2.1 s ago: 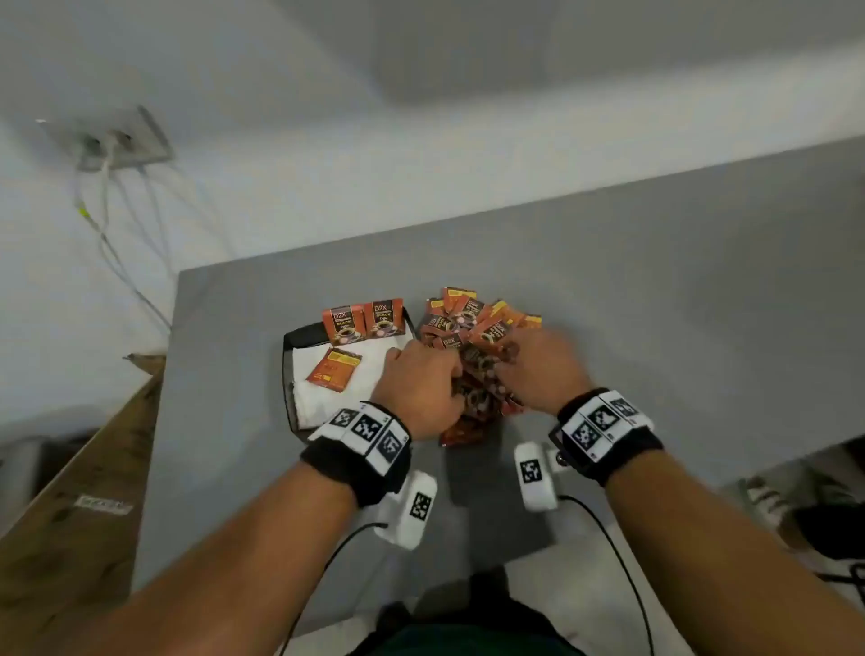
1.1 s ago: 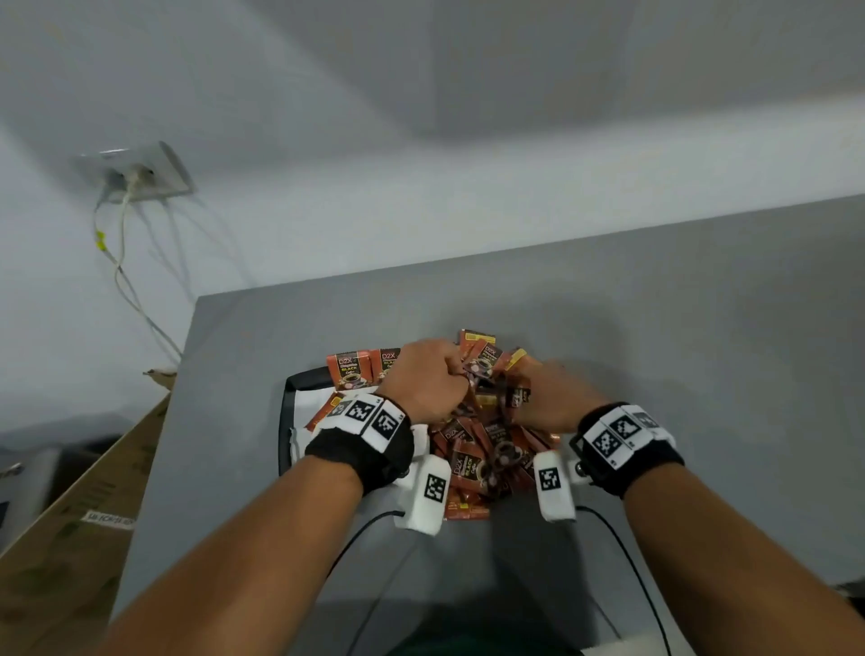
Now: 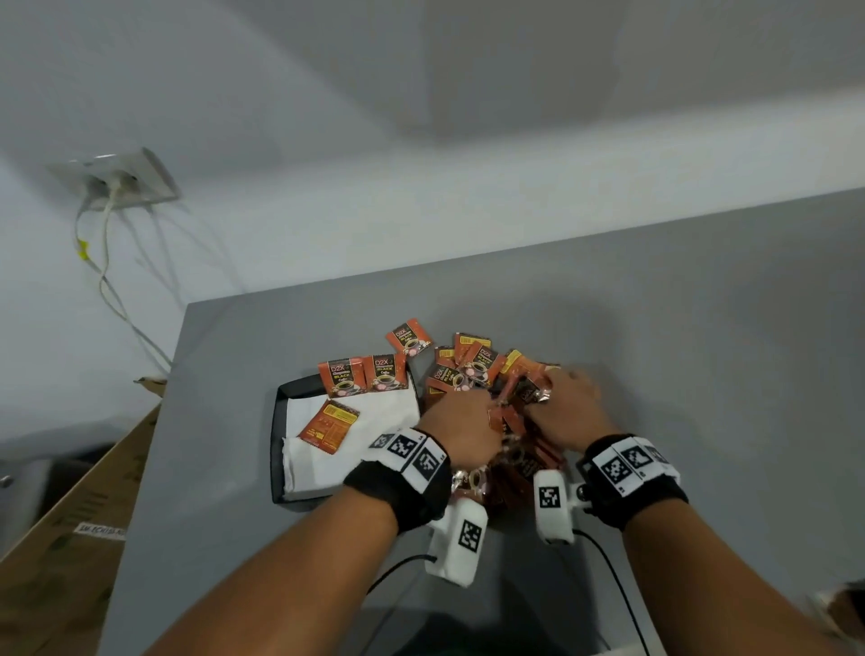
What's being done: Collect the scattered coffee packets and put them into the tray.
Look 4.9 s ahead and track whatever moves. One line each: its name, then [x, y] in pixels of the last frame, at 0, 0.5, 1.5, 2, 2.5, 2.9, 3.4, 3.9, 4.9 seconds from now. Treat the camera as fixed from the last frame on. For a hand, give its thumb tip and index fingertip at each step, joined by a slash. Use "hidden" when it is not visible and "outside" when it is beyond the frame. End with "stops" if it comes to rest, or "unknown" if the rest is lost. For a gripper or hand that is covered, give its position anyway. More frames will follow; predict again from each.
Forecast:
bunch of orange coffee packets: hidden hidden hidden hidden hidden [444, 342] [337, 413] [341, 477] [356, 476]
left hand: [494, 428]/[493, 426] [493, 375]/[499, 354] [457, 333]/[473, 336] [483, 375]/[476, 367] [470, 357]/[469, 341] [446, 344]/[443, 321] [337, 426]/[342, 407] [342, 515]/[349, 443] [345, 468]/[351, 464]
right hand: [528, 406]/[531, 395] [546, 417]/[537, 395] [534, 354]/[537, 347] [510, 379]/[515, 376] [511, 369]/[509, 373] [541, 398]/[530, 394] [453, 373]/[443, 361] [346, 500]/[335, 454] [382, 464]/[370, 476]

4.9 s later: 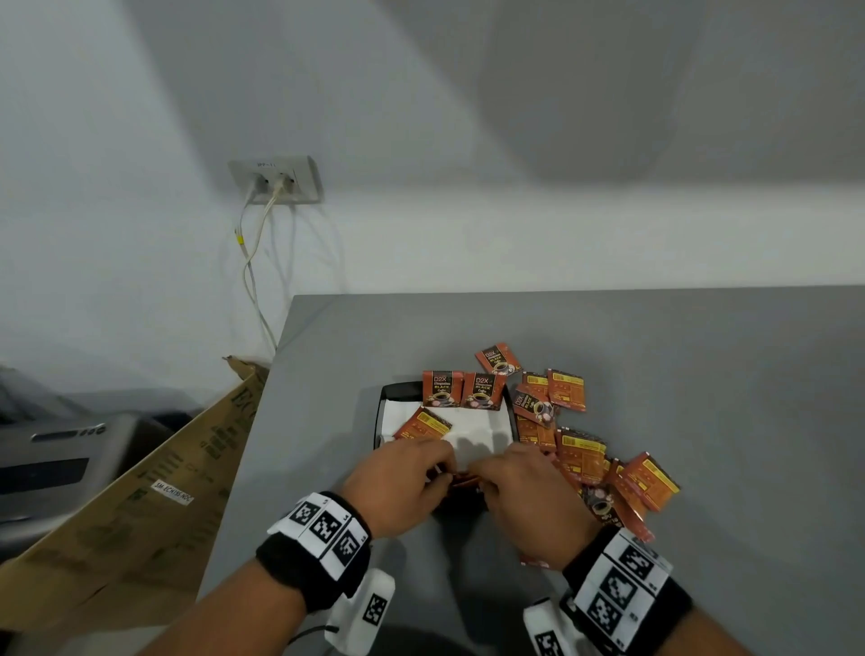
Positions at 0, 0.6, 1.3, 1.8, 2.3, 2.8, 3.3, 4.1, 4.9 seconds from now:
bunch of orange coffee packets: [461, 483] [457, 482] [451, 483] [484, 494] stops
bunch of orange coffee packets: hidden hidden hidden hidden hidden [650, 404] [659, 454] [674, 461] [612, 516]
left hand: [451, 473]/[456, 471] [416, 482]/[428, 478] [429, 501]/[440, 478] [479, 464]/[481, 437] [549, 418]/[549, 387] [557, 411]/[552, 409] [560, 441]/[546, 391] [590, 416]/[611, 394] [563, 530]/[580, 489]
right hand: [486, 477]/[469, 486] [470, 495]/[457, 468] [455, 504]/[461, 479] [508, 447]/[510, 430] [566, 459]/[588, 434] [647, 427]/[653, 408] [644, 464]/[660, 462] [659, 482]/[668, 452] [606, 530]/[597, 506]

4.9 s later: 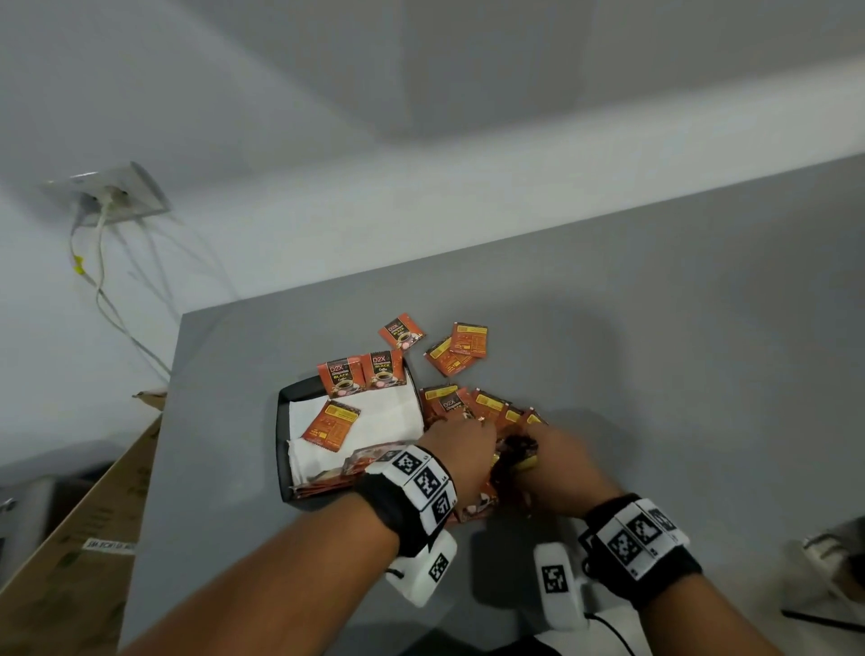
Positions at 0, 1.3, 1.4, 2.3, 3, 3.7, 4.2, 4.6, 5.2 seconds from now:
orange and black coffee packet: [384, 369] [384, 369] [384, 369] [384, 369] [374, 371] [364, 392] [364, 392] [366, 391] hidden
bunch of orange coffee packets: hidden [396, 353] [353, 371] [345, 459] [340, 450] [344, 449] [350, 452] [342, 458] hidden
bunch of orange coffee packets: [515, 453] [520, 380] [463, 367] [394, 439] [396, 425] [398, 411] [404, 417] hidden hidden
left hand: [469, 478]/[484, 436] [381, 369]/[387, 350] [334, 392]/[344, 372] [344, 471]/[333, 455] [354, 462]/[345, 424] [353, 445]/[345, 436] [337, 427]/[332, 452] [320, 376]/[327, 366] [305, 409]/[326, 408]
right hand: [511, 467]/[500, 448] [508, 389]/[513, 356] [453, 381]/[452, 354] [395, 432]/[375, 432] [398, 425]/[374, 426] [389, 410]/[388, 407] [390, 413]/[392, 396] [377, 393]/[365, 364] [366, 390]/[369, 391]

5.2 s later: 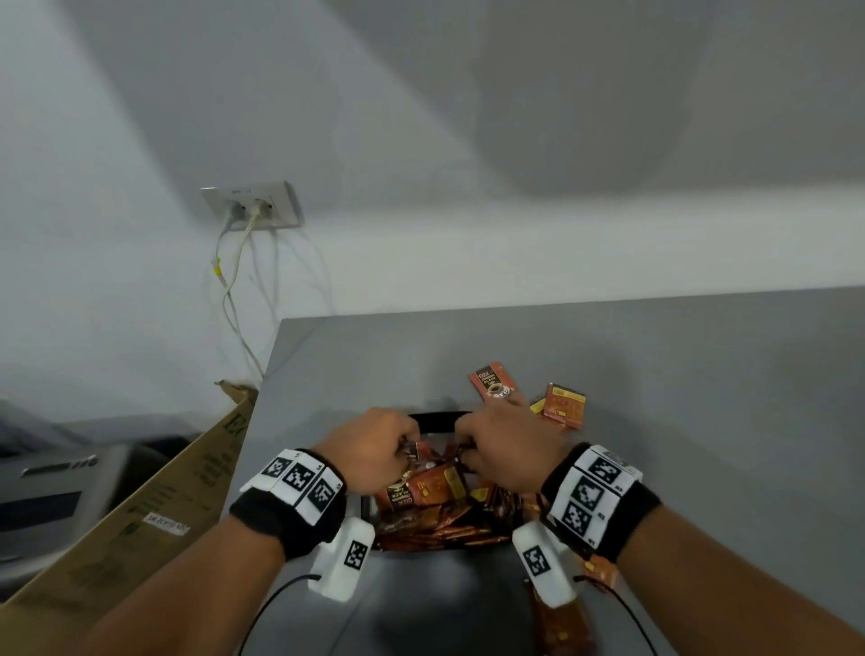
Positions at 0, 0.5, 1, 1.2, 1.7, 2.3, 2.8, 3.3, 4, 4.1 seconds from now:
orange packet with yellow stripe: [438, 483] [423, 466] [425, 473] [424, 474] hidden hidden hidden hidden hidden hidden
bunch of orange coffee packets: hidden hidden hidden hidden hidden [600, 478] [664, 531] [651, 514] [634, 490] [621, 478]
left hand: [399, 452]/[420, 455] [404, 467]/[418, 477] [406, 462]/[434, 444] [415, 471]/[421, 463] [414, 495]/[424, 473] [612, 566]/[608, 557] [578, 624]/[595, 546] [620, 589]/[615, 517] [593, 584]/[593, 548] [608, 567]/[611, 544]
right hand: [465, 447]/[466, 447] [450, 501]/[450, 497] [527, 474]/[505, 460] [522, 485]/[500, 455] [497, 486]/[481, 444] [586, 504]/[596, 481] [671, 520]/[662, 504] [653, 536]/[667, 507] [623, 502]/[632, 474] [612, 503]/[615, 467]

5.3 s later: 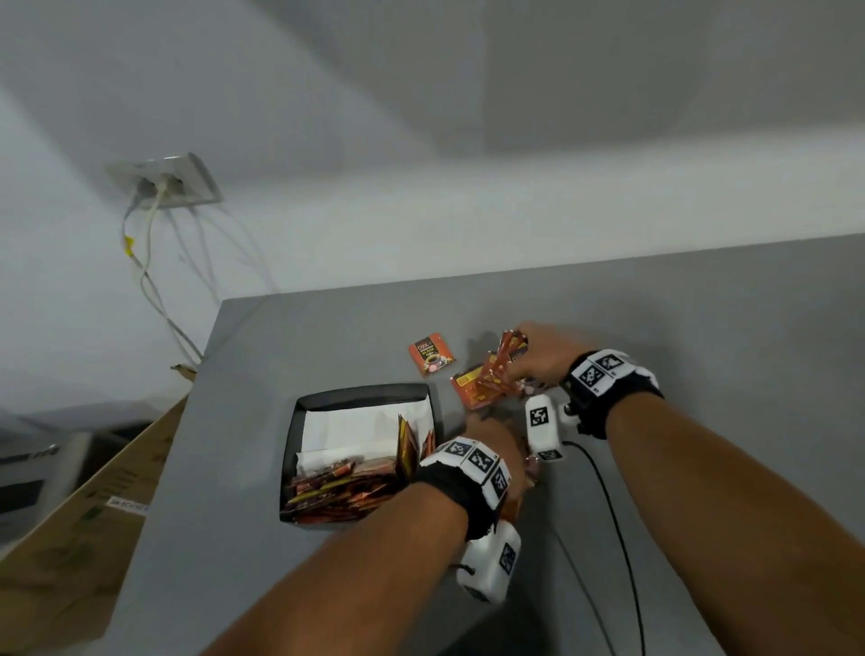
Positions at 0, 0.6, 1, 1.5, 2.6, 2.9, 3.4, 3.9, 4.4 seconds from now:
bunch of orange coffee packets: [518, 487] [437, 325] [429, 350] [444, 362] [342, 344] [324, 412] [337, 423] [333, 450] [341, 446]
bunch of orange coffee packets: [504, 358] [500, 364] [472, 388] [463, 408] [405, 339] [368, 369] [363, 406] [361, 447] hidden
left hand: [507, 489]/[503, 478] [417, 333]/[436, 311] [409, 356]/[441, 334] [425, 384]/[455, 330] [335, 349]/[337, 329] [307, 420]/[311, 402] [325, 433]/[330, 402] [353, 478]/[349, 441] [361, 455]/[357, 441]
right hand: [506, 384]/[507, 364] [502, 383]/[502, 368] [473, 405]/[483, 364] [468, 414]/[460, 387] [417, 350]/[414, 335] [376, 374]/[376, 357] [368, 412]/[369, 398] [336, 474]/[354, 442] [363, 439]/[363, 450]

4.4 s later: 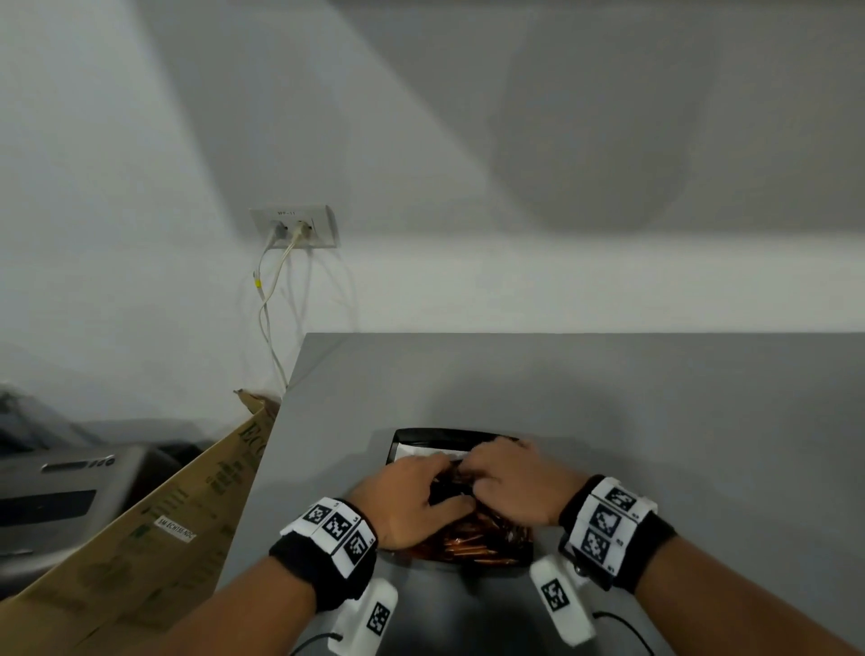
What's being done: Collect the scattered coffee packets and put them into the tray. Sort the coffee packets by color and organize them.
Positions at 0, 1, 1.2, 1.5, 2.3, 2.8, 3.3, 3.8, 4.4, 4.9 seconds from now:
bunch of orange coffee packets: [446, 487] [450, 493] [438, 492] [438, 506] [428, 500] [428, 484] [423, 481] [404, 443] [442, 440] [444, 467]
bunch of orange coffee packets: hidden hidden [471, 498] [477, 507] [475, 501] [466, 484] [466, 481] [484, 432] [451, 425] [447, 461]
left hand: [472, 499]/[456, 485] [465, 507]/[450, 483] [456, 507]/[449, 467] [425, 586]/[455, 476] [448, 532]/[447, 456] [416, 483]/[430, 462] [411, 479]/[427, 462] [395, 441]/[397, 430] [468, 425]/[483, 413] [472, 475]/[485, 443]
right hand: [475, 483]/[466, 494] [484, 474]/[481, 481] [480, 483]/[477, 489] [484, 580]/[459, 475] [466, 522]/[465, 466] [474, 489]/[470, 481] [469, 484]/[469, 469] [494, 441]/[495, 436] [459, 432]/[443, 419] [445, 509]/[424, 429]

